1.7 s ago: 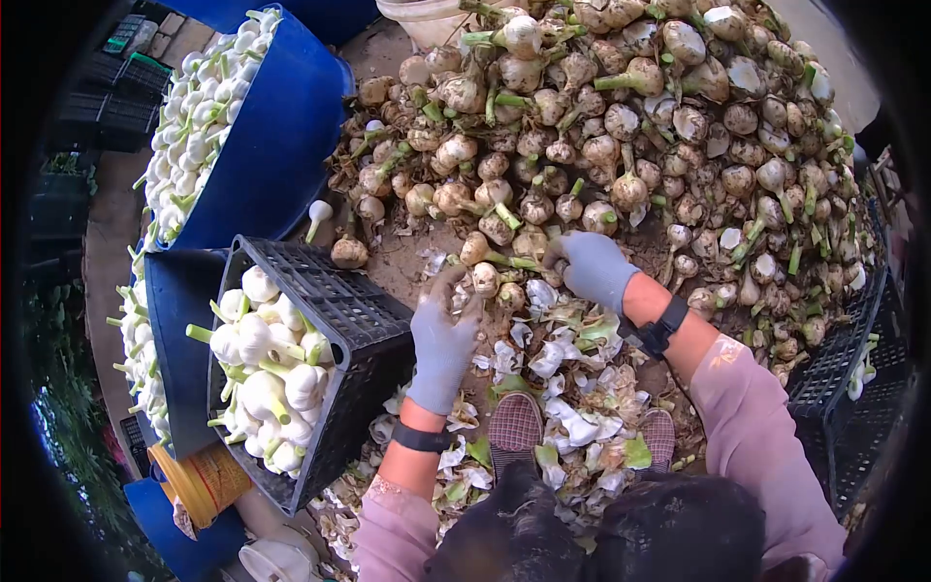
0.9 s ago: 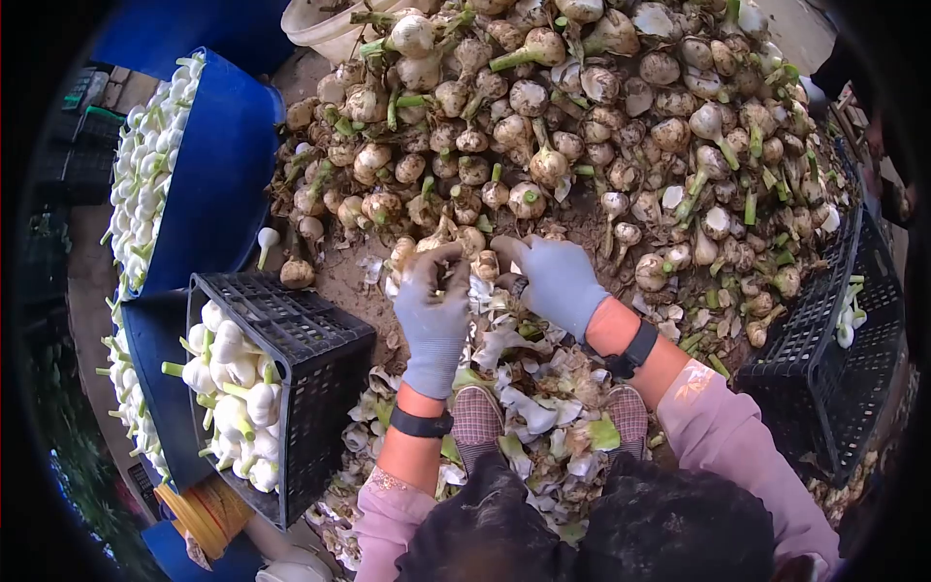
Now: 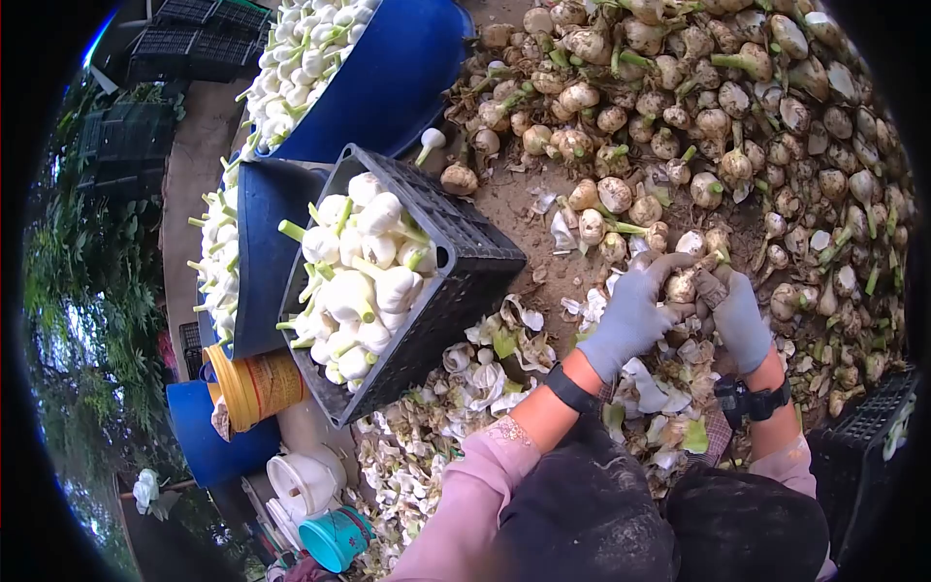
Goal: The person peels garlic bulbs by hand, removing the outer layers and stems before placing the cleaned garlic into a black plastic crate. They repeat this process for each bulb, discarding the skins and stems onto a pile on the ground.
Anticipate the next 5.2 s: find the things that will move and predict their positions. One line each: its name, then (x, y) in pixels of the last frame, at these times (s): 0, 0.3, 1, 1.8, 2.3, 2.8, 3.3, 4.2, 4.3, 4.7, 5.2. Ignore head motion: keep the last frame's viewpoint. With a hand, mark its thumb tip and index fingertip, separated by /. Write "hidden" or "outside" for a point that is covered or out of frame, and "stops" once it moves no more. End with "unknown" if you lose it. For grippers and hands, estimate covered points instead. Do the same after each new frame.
garlic bulb with slim stem: (681, 287) (675, 295) (641, 321) (666, 302) (783, 285) hidden hidden hidden hidden hidden hidden
garlic bulb with thick green stem: (656, 236) (656, 236) (656, 236) (656, 236) (678, 265) (695, 291) (705, 323) (694, 343) (680, 334) (675, 306) (864, 385)
left hand: (689, 310)/(687, 261) (681, 319)/(682, 281) (688, 345)/(690, 308) (751, 354)/(743, 317) (906, 298)/(895, 285) (755, 337)/(776, 283) (766, 366)/(763, 312) (752, 324)/(753, 321) (738, 301)/(750, 309) (722, 283)/(727, 295) (859, 330)/(857, 285)
right hand: (698, 273)/(697, 292) (696, 297)/(688, 298) (690, 334)/(689, 316) (719, 358)/(714, 339) (696, 427)/(698, 382) (791, 320)/(792, 297) (768, 339)/(759, 343) (750, 375)/(752, 352) (736, 399)/(737, 385) (756, 344)/(767, 316) (719, 423)/(707, 393)

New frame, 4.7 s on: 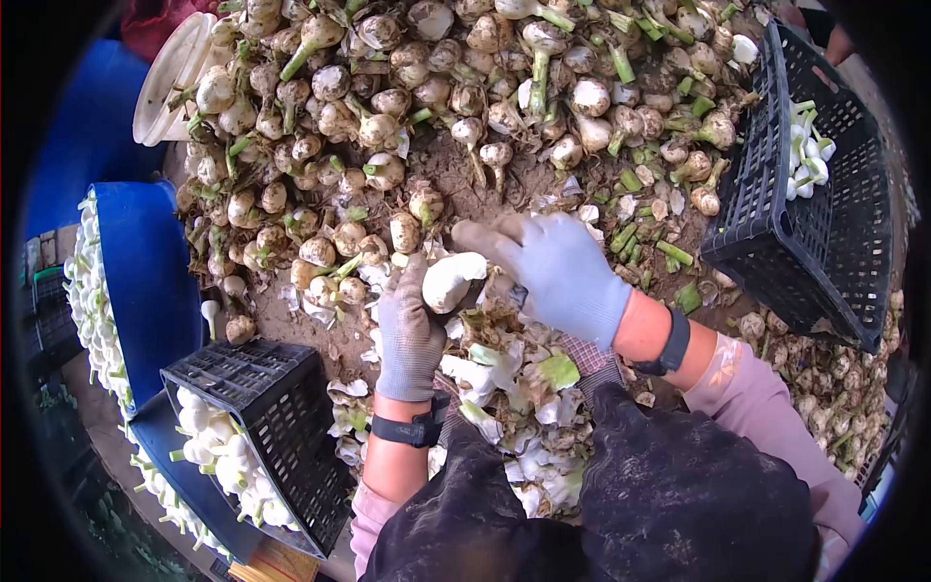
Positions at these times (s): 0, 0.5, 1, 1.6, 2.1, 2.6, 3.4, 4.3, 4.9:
garlic bulb with thick green stem: (448, 281) (700, 170) hidden hidden hidden hidden hidden hidden hidden
small garlic bulb with green stem: (425, 204) (425, 204) (425, 204) (434, 284) (453, 290) (454, 294) (435, 289) (500, 92) (571, 86)
garlic bulb with short green stem: (404, 231) (404, 231) (404, 231) (404, 231) (404, 231) (404, 231) (404, 231) (410, 243) (429, 285)
left hand: (410, 258)/(435, 257) (469, 202)/(467, 132) (518, 435)/(513, 420) (437, 295)/(397, 252) (456, 299)/(438, 263) (463, 308)/(427, 266) (395, 284)/(409, 263) (422, 248)/(400, 212) (443, 299)/(415, 255)
right hand: (493, 275)/(482, 239) (541, 363)/(497, 351) (517, 409)/(500, 397) (418, 267)/(399, 242) (461, 280)/(459, 272) (475, 293)/(472, 279) (483, 331)/(484, 265) (508, 110)/(488, 93) (585, 85)/(553, 66)

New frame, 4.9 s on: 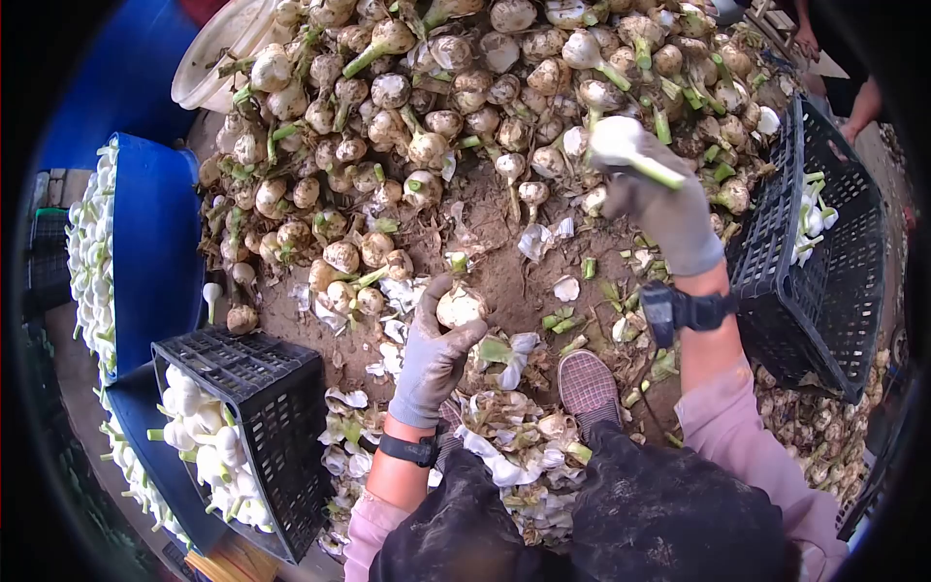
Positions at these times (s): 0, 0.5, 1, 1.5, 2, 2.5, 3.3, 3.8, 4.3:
garlic bulb with short green stem: (460, 307) (521, 333) (496, 318) (502, 326) (457, 305) (867, 257) hidden hidden hidden
small garlic bulb with green stem: (397, 263) (397, 263) (397, 263) (397, 263) (397, 263) (432, 287) (489, 325) (477, 319) (473, 330)
left hand: (476, 322)/(450, 277) (546, 360)/(523, 300) (464, 299)/(506, 284) (521, 328)/(505, 295) (424, 293)/(447, 277) (412, 275)/(389, 246) (510, 338)/(497, 296) (454, 305)/(478, 283) (486, 314)/(493, 314)
right hand: (643, 148)/(614, 124) (536, 314)/(528, 315) (537, 323)/(532, 293) (526, 346)/(517, 339) (554, 375)/(531, 325) (700, 241)/(677, 216) (513, 315)/(502, 313) (509, 330)/(497, 312) (513, 344)/(525, 328)

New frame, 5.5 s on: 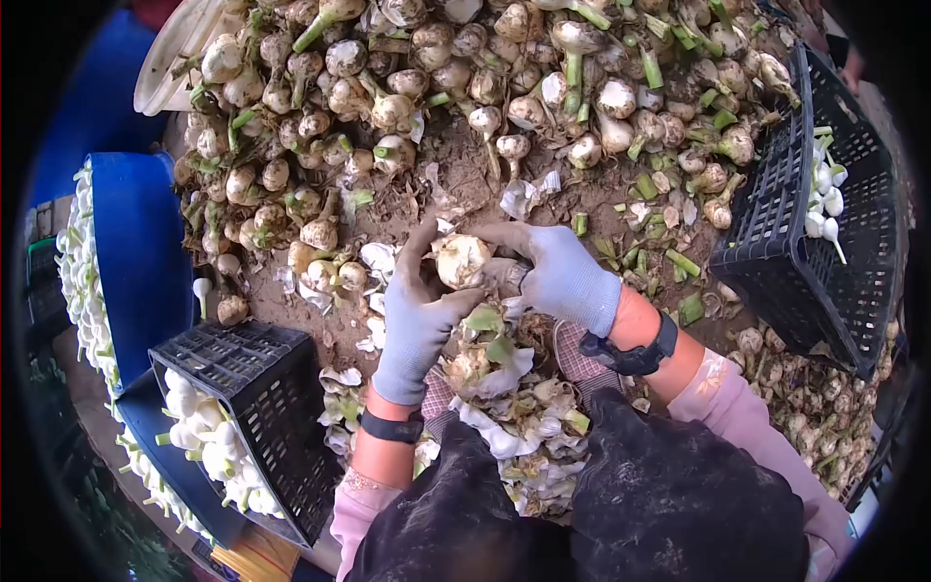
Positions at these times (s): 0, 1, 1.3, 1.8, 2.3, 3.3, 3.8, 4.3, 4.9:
round garlic bulb: (461, 260) (468, 301) (482, 316) (468, 280) (468, 292) (490, 309) (472, 305) (480, 309) (488, 317)
left hand: (477, 286)/(438, 223) (495, 334)/(460, 263) (497, 344)/(477, 262) (459, 282)/(431, 246) (489, 309)/(450, 261) (509, 346)/(482, 278) (495, 329)/(466, 279) (507, 330)/(474, 279) (508, 334)/(489, 290)
right hand: (482, 269)/(477, 239) (498, 284)/(480, 267) (522, 307)/(477, 290) (507, 291)/(512, 289) (514, 319)/(512, 303) (532, 273)/(501, 246) (574, 222)/(563, 201) (532, 297)/(519, 276) (529, 260)/(528, 250)

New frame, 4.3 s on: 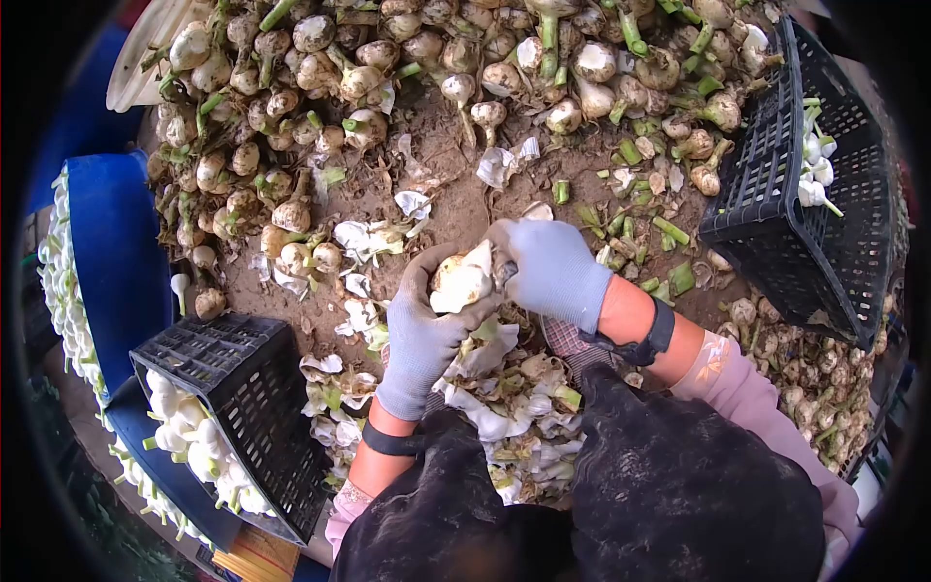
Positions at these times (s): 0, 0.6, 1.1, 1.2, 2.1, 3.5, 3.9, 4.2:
round garlic bulb: (460, 284) (469, 292) (477, 270) (479, 275) (299, 180) hidden hidden hidden
large garlic bulb with long stem: (291, 215) (291, 215) (291, 215) (291, 215) (291, 215) (424, 243) (465, 286) (419, 275)
left hand: (488, 302)/(451, 249) (489, 306)/(467, 261) (488, 299)/(469, 246) (465, 276)/(462, 259) (490, 350)/(488, 325) (443, 281)/(413, 209) (482, 310)/(456, 246) (377, 274)/(416, 231)
right hand: (514, 267)/(498, 244) (508, 226)/(506, 216) (487, 295)/(471, 215) (479, 306)/(463, 226) (508, 245)/(483, 215) (613, 195)/(583, 165) (491, 264)/(492, 284) (479, 260)/(473, 247)

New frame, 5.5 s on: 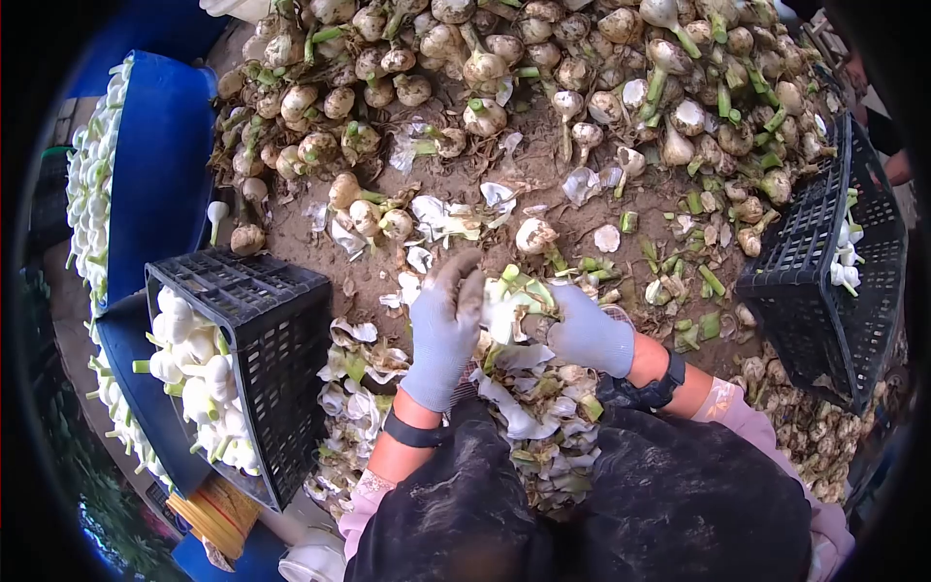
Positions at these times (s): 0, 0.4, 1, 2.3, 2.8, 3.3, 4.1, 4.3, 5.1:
large garlic bulb with long stem: (499, 307) (497, 323) (182, 425) hidden hidden hidden hidden hidden hidden
garlic bulb with ragged skin: (535, 236) (535, 236) (535, 236) (507, 262) (501, 280) (496, 282) (450, 256) (477, 257) (491, 253)
left hand: (472, 276)/(466, 258) (470, 289)/(485, 294) (174, 426)/(135, 421) (500, 268)/(505, 236) (509, 274)/(507, 239) (474, 252)/(472, 234) (417, 249)/(447, 241) (444, 246)/(474, 242) (493, 260)/(501, 265)
right hand: (519, 328)/(507, 310) (565, 293)/(563, 268) (558, 281)/(560, 256) (537, 270)/(527, 245) (552, 278)/(545, 257) (529, 309)/(515, 298) (568, 387)/(557, 344) (532, 282)/(528, 239) (526, 266)/(529, 250)

